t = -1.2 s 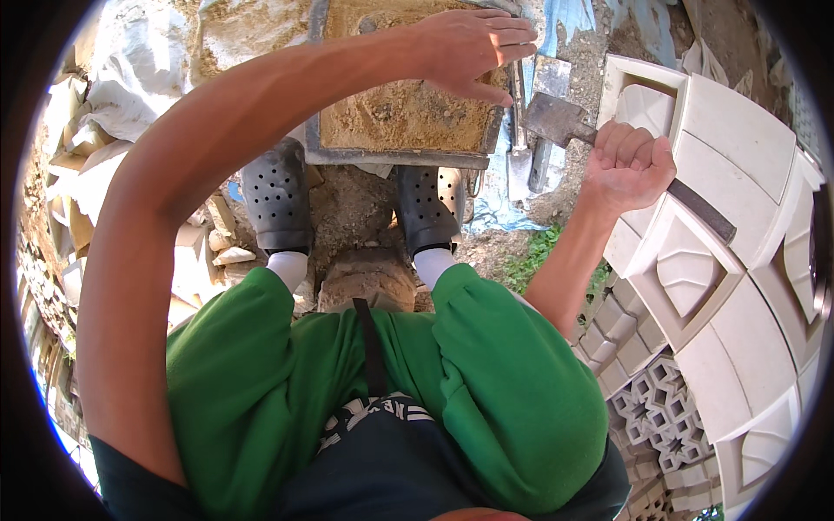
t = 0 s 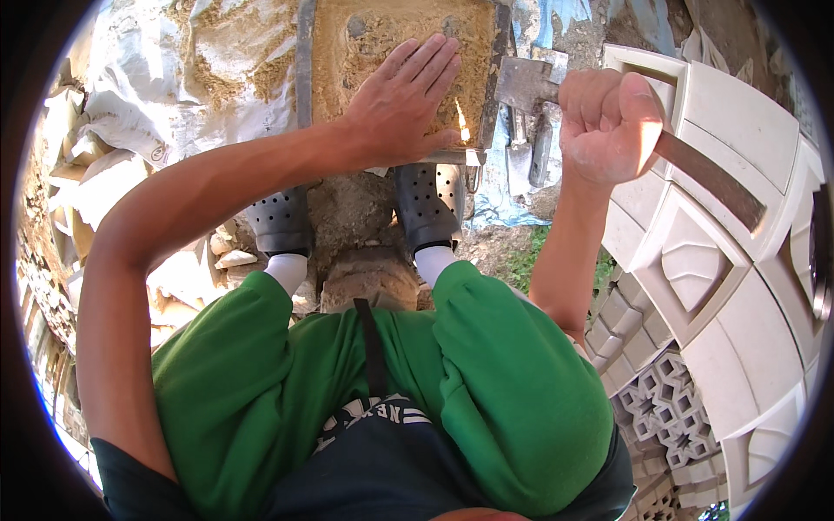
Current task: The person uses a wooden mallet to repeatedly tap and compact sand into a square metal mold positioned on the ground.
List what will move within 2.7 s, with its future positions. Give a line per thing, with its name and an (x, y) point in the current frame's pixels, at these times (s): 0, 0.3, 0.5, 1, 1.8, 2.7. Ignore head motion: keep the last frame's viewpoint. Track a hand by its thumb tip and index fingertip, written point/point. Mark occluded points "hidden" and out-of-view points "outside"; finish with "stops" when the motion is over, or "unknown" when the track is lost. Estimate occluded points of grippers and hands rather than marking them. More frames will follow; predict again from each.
wooden mallet with flat head: (612, 117) (595, 84) (618, 91) (619, 97) (649, 94) (661, 86)
right hand: (625, 76)/(608, 129) (579, 32)/(568, 90) (633, 45)/(614, 100) (644, 65)/(631, 116) (704, 66)/(676, 118) (710, 62)/(686, 112)

